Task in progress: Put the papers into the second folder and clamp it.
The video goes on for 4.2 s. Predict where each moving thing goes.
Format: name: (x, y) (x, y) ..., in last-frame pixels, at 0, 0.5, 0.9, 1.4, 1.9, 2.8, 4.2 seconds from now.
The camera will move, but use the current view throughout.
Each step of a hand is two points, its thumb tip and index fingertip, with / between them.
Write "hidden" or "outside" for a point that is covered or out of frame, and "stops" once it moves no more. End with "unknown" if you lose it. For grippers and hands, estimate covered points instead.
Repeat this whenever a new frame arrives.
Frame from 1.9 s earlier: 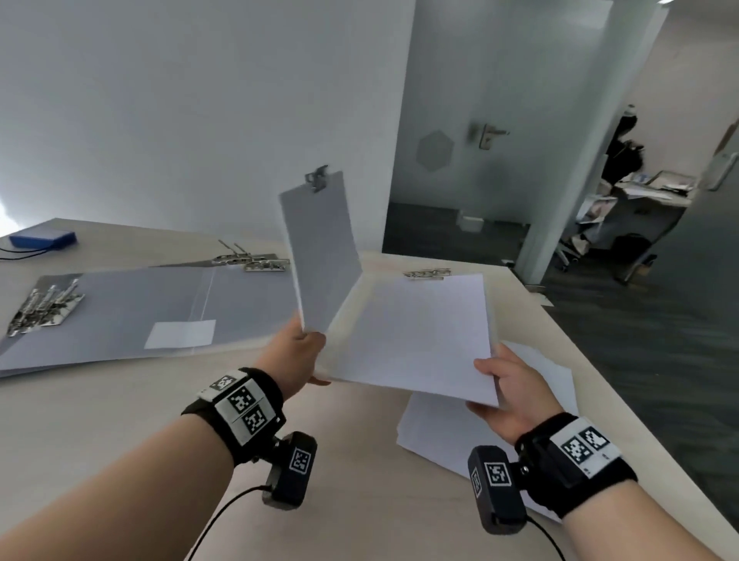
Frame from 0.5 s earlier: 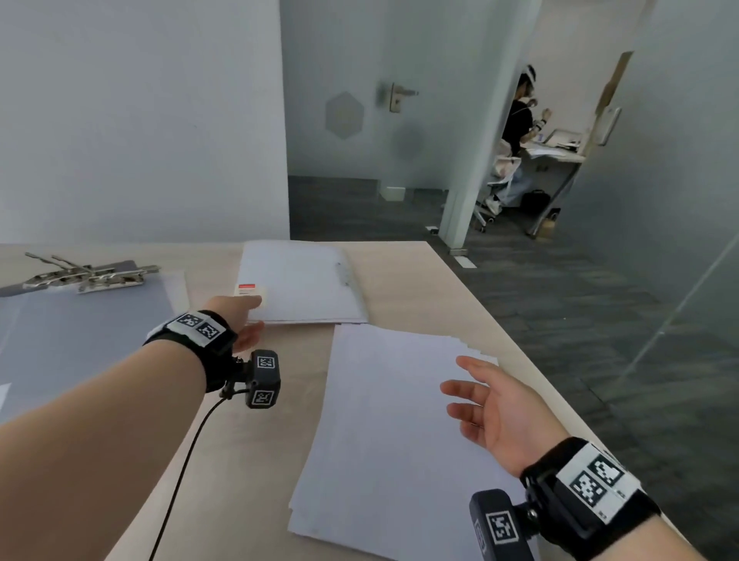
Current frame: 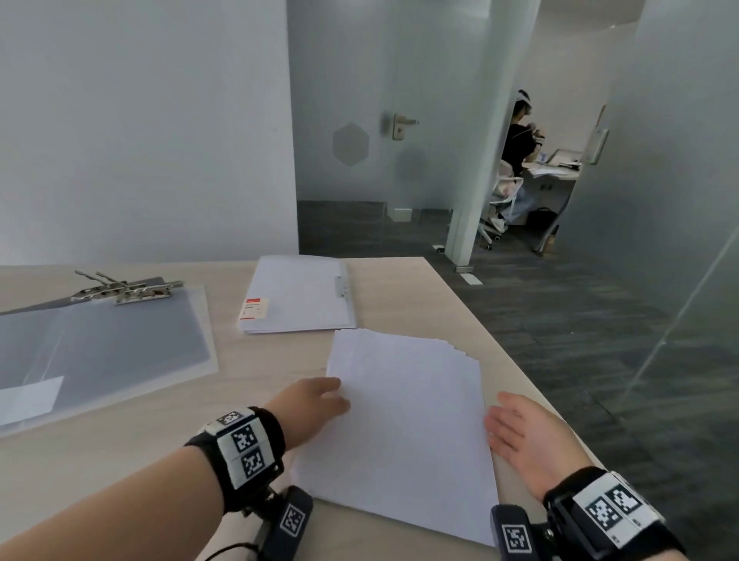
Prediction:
clear plastic clip folder: (92, 353) (92, 353) (92, 353) (92, 353) (92, 353) (92, 353) (100, 389)
sheaf of white paper: (404, 426) (405, 434) (407, 446) (422, 424) (446, 341) (365, 342) outside
left hand: (346, 400)/(340, 381) (366, 438)/(363, 394) (367, 437)/(367, 393) (355, 384)/(344, 356) (369, 343)/(384, 340) (204, 372)/(192, 364) outside
right hand: (498, 395)/(491, 392) (502, 412)/(498, 411) (487, 419)/(482, 424) (497, 400)/(478, 402) (510, 367)/(497, 348) (432, 399)/(418, 402) (57, 476)/(33, 475)

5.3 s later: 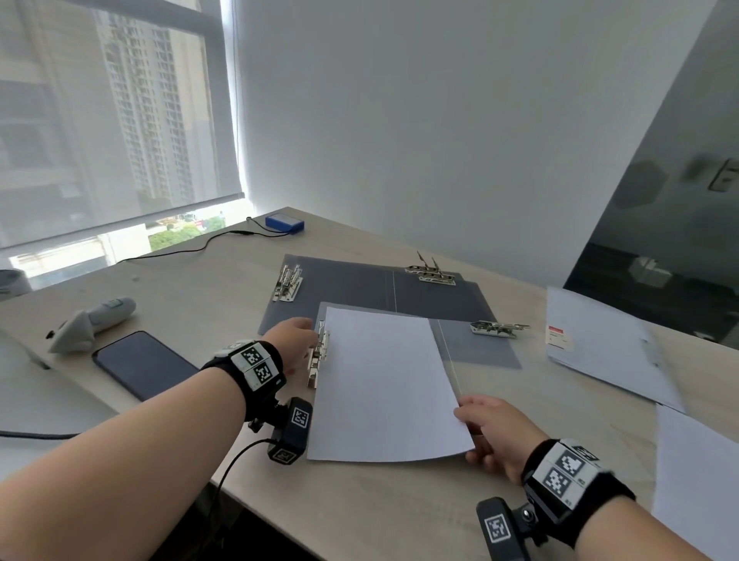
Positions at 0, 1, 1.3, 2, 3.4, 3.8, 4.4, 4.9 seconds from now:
sheaf of white paper: (382, 387) (379, 384) (379, 384) (382, 383) (485, 401) stops
left hand: (312, 339)/(324, 332) (307, 338)/(320, 334) (314, 361)/(313, 359) (317, 379)/(306, 358) outside/(717, 508) outside/(736, 511) outside/(725, 513) outside/(720, 451)
right hand: (456, 412)/(446, 415) (450, 414)/(447, 407) (449, 414)/(448, 408) (451, 413)/(449, 407) outside outside outside outside

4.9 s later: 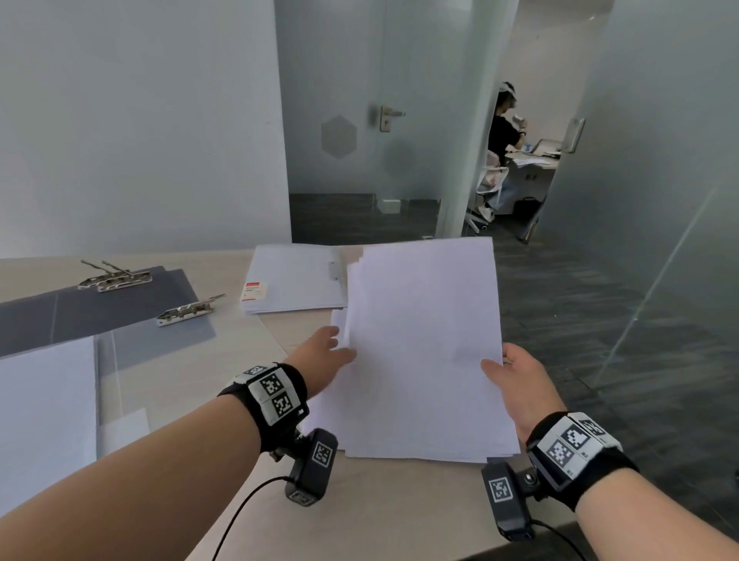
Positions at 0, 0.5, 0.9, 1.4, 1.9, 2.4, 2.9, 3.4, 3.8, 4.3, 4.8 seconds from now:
clear plastic clip folder: (139, 382) (139, 382) (139, 382) (139, 382) (139, 382) (120, 365) (65, 474) (59, 421) stops
sheaf of white paper: (425, 350) (427, 304) (432, 301) (433, 323) (410, 306) (331, 311) (201, 336) (154, 485) (172, 475) (181, 465) (175, 471)
left hand: (356, 349)/(338, 327) (364, 303)/(369, 296) (369, 303)/(365, 278) (377, 322)/(375, 300) (357, 323)/(364, 316) (182, 397)/(200, 377) (75, 457)/(130, 433) (85, 451)/(98, 447) (109, 448)/(117, 446) (121, 419)/(121, 431) (161, 405)/(161, 373)
right hand: (484, 364)/(473, 353) (485, 339)/(479, 321) (479, 344)/(476, 324) (471, 333)/(469, 314) (457, 349)/(444, 335) (381, 342)/(368, 335) (270, 360)/(256, 359) (245, 411)/(239, 422) (266, 399)/(267, 406) (282, 394)/(275, 380) (271, 370)/(271, 378)

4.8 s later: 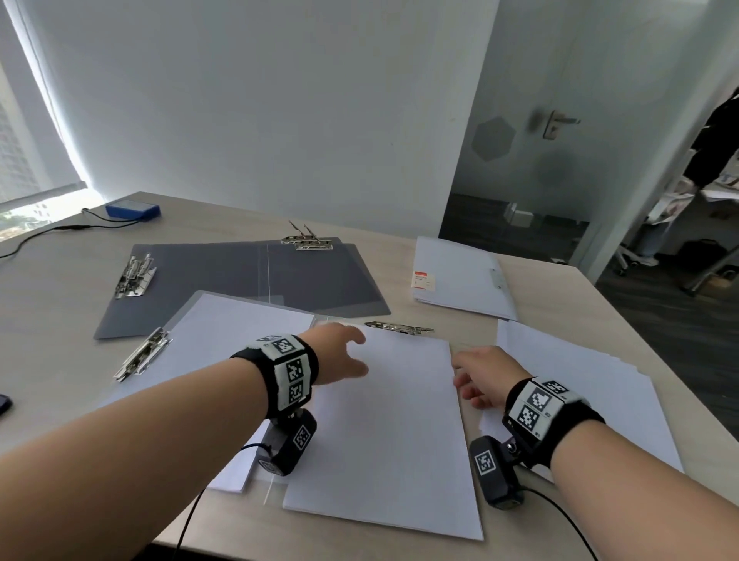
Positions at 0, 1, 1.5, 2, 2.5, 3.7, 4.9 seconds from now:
clear plastic clip folder: (309, 387) (309, 387) (309, 387) (309, 387) (309, 387) (428, 289) (525, 309)
sheaf of white paper: (214, 345) (214, 345) (214, 345) (214, 345) (214, 345) (345, 275) hidden
sheaf of white paper: (387, 430) (387, 430) (387, 430) (387, 430) (387, 430) (519, 304) hidden
left hand: (369, 366)/(363, 336) (374, 397)/(378, 353) (374, 400)/(376, 356) (373, 409)/(373, 356) (375, 405)/(372, 353) (396, 344)/(403, 371) (447, 324)/(453, 317)
right hand: (457, 364)/(453, 371) (391, 333)/(369, 307) (373, 346)/(367, 317) (436, 369)/(426, 365) (462, 371)/(455, 375) (560, 350)/(561, 310) (579, 350)/(566, 345)

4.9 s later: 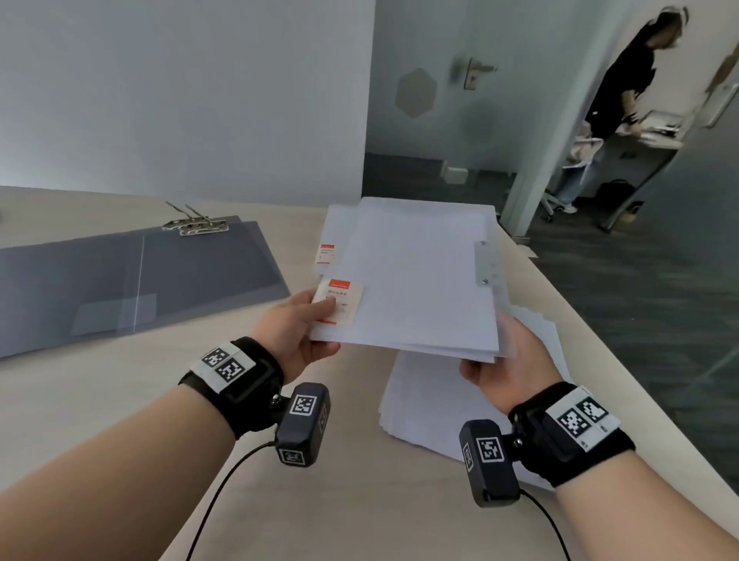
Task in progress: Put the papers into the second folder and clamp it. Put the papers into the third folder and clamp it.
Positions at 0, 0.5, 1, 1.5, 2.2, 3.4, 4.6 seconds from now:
clear plastic clip folder: (410, 278) (371, 240) (377, 245) (381, 252) stops
dark gray clip folder: (133, 283) (133, 283) (133, 283) (133, 283) (133, 283) (133, 283) (82, 349)
sheaf of white paper: hidden (462, 384) (462, 384) (462, 384) (514, 417) (541, 324) (282, 264)
left hand: (334, 304)/(343, 295) (340, 234)/(337, 228) (350, 257)/(335, 249) (444, 375)/(425, 339) (483, 419)/(470, 371) (470, 347)/(480, 344) (205, 425)/(226, 397)
right hand: (473, 313)/(460, 309) (497, 344)/(485, 343) (510, 342)/(494, 341) (587, 375)/(572, 365) (601, 433)/(583, 423) (591, 385)/(580, 366) (327, 332)/(320, 334)

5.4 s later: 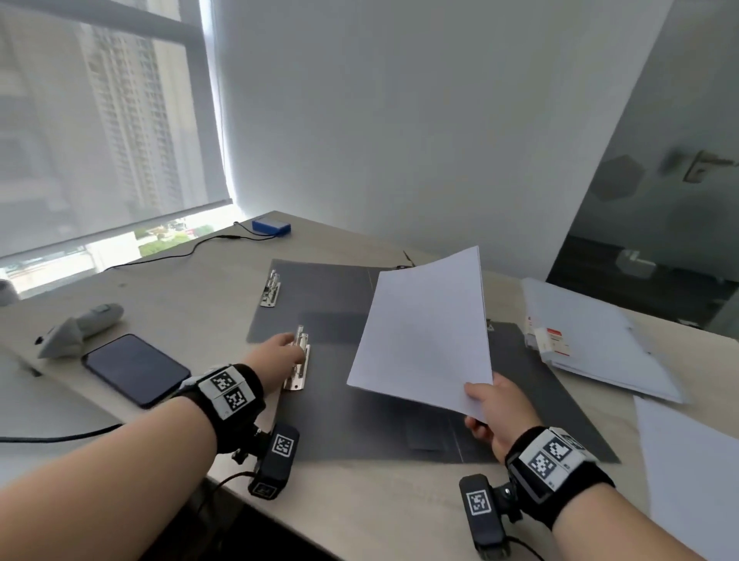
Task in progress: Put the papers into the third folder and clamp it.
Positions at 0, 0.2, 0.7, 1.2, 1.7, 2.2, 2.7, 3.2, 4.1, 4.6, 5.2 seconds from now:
dark gray clip folder: (416, 414) (433, 422) (460, 380) stops
sheaf of white paper: (427, 335) (406, 343) (369, 378) (373, 389) (373, 394) (375, 394) (374, 392) (362, 394) (408, 388) stops
left hand: (301, 357)/(295, 336) (303, 363)/(296, 348) (296, 356)/(302, 356) (300, 356)/(305, 358) (300, 355)/(305, 356) (306, 363)/(305, 364) (313, 396)/(303, 366) (300, 392)/(295, 345) outside/(711, 489) outside outside
right hand: (466, 386)/(459, 375) (452, 389)/(444, 377) (421, 405)/(414, 397) (429, 378)/(424, 403) (439, 410)/(434, 410) (438, 411)/(433, 408) (437, 409)/(430, 407) (444, 400)/(434, 396) outside outside outside

